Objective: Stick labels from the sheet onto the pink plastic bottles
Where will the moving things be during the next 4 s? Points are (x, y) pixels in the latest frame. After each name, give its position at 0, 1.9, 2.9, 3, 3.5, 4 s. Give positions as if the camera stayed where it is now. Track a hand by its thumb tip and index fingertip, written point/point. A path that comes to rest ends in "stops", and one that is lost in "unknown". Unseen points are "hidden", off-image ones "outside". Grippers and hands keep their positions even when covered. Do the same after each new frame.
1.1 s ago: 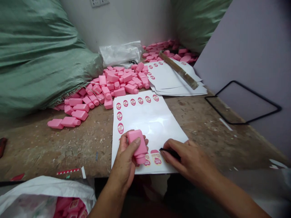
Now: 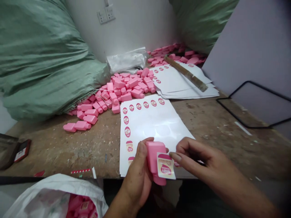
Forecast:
pink plastic bottle: (82, 125) (84, 126) (101, 136) (100, 138) (133, 147) (136, 149)
black pen-like tool: (196, 160) (174, 150) (173, 152) (172, 155) (168, 153) (167, 153)
left hand: (141, 140)/(153, 139) (83, 129)/(87, 121) (105, 138)/(106, 132) (103, 140)/(101, 127) (139, 144)/(134, 134) (143, 146)/(138, 135)
right hand: (172, 152)/(181, 162) (164, 148)/(164, 149) (166, 150)/(163, 150) (165, 151)/(163, 152) (162, 148)/(162, 152) (162, 148)/(162, 152)

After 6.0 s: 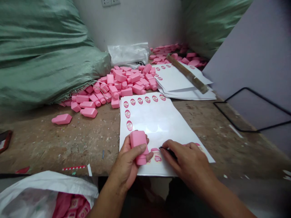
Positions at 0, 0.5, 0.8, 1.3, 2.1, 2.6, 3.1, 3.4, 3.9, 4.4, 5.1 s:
pink plastic bottle: (139, 147) (138, 146) (138, 146) (143, 150) (155, 161) (155, 161) (127, 192) hidden hidden hidden hidden
pink plastic bottle: (89, 113) (89, 113) (89, 113) (89, 113) (89, 113) (89, 113) (89, 113) (89, 113) (92, 113) (129, 137) (133, 139)
black pen-like tool: (170, 152) (172, 151) (167, 151) (189, 149) (183, 151) (179, 152) (180, 149) (170, 147) (158, 153) (164, 153) (163, 155)
pink and cream label: (156, 155) (156, 155) (157, 155) (167, 159) (160, 158) (158, 157) (127, 198) hidden hidden hidden hidden
left hand: (146, 143)/(140, 133) (142, 141)/(139, 133) (138, 138)/(139, 134) (142, 139)/(139, 132) (138, 142)/(150, 137) (163, 159)/(153, 140) (132, 217)/(131, 170) (69, 159)/(74, 145) (92, 119)/(91, 109) (129, 135)/(131, 130) (135, 136)/(133, 129)
right hand: (164, 146)/(164, 150) (165, 147)/(164, 150) (160, 146)/(165, 151) (168, 144)/(180, 154) (163, 145)/(172, 155) (166, 146)/(166, 148) (165, 147)/(164, 137) (159, 148)/(158, 142) (153, 149)/(149, 149) (158, 149)/(156, 152) (158, 149)/(157, 153)

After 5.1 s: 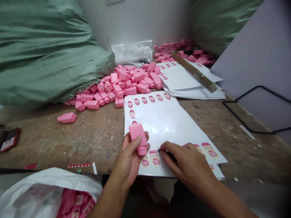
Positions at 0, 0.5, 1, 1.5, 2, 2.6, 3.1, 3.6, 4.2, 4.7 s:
pink plastic bottle: (139, 139) (137, 139) (136, 139) (136, 140) (137, 140) (138, 141) (161, 157) (163, 158) (148, 175) hidden
black pen-like tool: (170, 155) (169, 154) (172, 153) (166, 153) (166, 153) (188, 143) (193, 149) (191, 150) (187, 150) (174, 153)
pink and cream label: (155, 157) (155, 157) (155, 157) (156, 159) (157, 159) (169, 151) (172, 160) (172, 158) (152, 182) hidden
left hand: (141, 136)/(138, 129) (138, 135)/(137, 130) (138, 135)/(137, 130) (136, 133)/(136, 130) (138, 135)/(137, 130) (142, 135)/(139, 130) (144, 137)/(159, 136) (159, 145)/(161, 140) (159, 201)/(145, 157) (65, 127)/(66, 118)
right hand: (164, 149)/(163, 153) (164, 149)/(163, 153) (163, 149)/(162, 151) (158, 148)/(166, 154) (159, 149)/(165, 153) (169, 139)/(180, 150) (170, 143)/(180, 155) (169, 142)/(177, 152) (172, 149)/(169, 136) unknown

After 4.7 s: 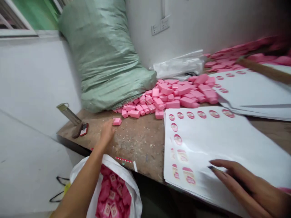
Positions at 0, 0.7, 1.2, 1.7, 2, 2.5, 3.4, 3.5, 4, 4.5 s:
pink plastic bottle: (116, 122) (168, 140) (176, 146) (178, 147) (179, 147) (178, 147) (210, 170) (212, 173) (215, 175) (219, 183)
black pen-like tool: (236, 179) (216, 180) (214, 180) (215, 179) (215, 181) (215, 182) (276, 185) (273, 185) (269, 184) (256, 182)
white label sheet: (218, 153) (226, 152) (226, 152) (230, 155) stops
pink and cream label: (189, 176) (189, 176) (189, 176) (189, 176) (189, 176) (189, 176) (220, 175) (219, 175) (217, 174) (219, 177)
left hand: (116, 128)/(116, 121) (165, 136)/(165, 132) (177, 143)/(177, 138) (181, 144)/(177, 138) (182, 145)/(178, 139) (180, 144)/(178, 137) (190, 146)/(204, 148) (188, 147)/(205, 149) (202, 156)/(209, 153) (243, 195)/(222, 167)

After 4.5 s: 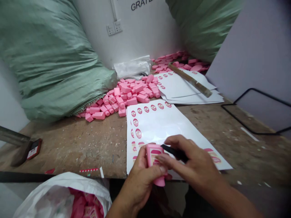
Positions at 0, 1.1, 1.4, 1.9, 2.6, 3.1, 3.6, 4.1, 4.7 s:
pink plastic bottle: (99, 116) (101, 116) (128, 126) (132, 130) (133, 130) (133, 130) (133, 132) (152, 161) (154, 164)
black pen-like tool: (176, 153) (161, 146) (154, 142) (154, 142) (154, 142) (154, 143) (169, 139) (179, 152) (178, 153)
pink and cream label: (141, 147) (141, 147) (141, 147) (141, 147) (141, 147) (141, 147) (148, 148) (157, 162) (157, 162)
left hand: (169, 166)/(160, 148) (104, 119)/(102, 113) (129, 122)/(129, 120) (135, 126)/(135, 122) (136, 127)/(136, 122) (136, 126)/(135, 123) (137, 126)/(134, 123) (138, 142)/(149, 140) (143, 146)/(152, 142)
right hand: (162, 147)/(165, 144) (155, 143)/(153, 145) (150, 140)/(149, 143) (150, 141)/(150, 144) (150, 140)/(150, 143) (148, 141)/(150, 144) (152, 137)/(164, 145) (160, 150)/(172, 158) (160, 149)/(172, 158)

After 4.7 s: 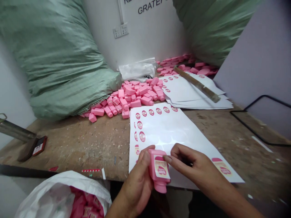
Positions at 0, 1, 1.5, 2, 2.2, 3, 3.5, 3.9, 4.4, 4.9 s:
pink plastic bottle: (92, 117) (92, 117) (87, 119) (80, 120) (120, 131) (164, 149) (162, 149) (161, 147) (172, 153) (183, 166)
black pen-like tool: (184, 160) hidden hidden (210, 162) (204, 161) (202, 164) (203, 163) (196, 163) (228, 165) (217, 164)
white label sheet: (172, 142) hidden hidden (165, 141) stops
pink and cream label: hidden (187, 164) (187, 164) (187, 164) (187, 164) (187, 164) (187, 164) (186, 163) (202, 165) (195, 165)
left hand: (148, 150)/(156, 146) (79, 205)/(81, 173) unknown

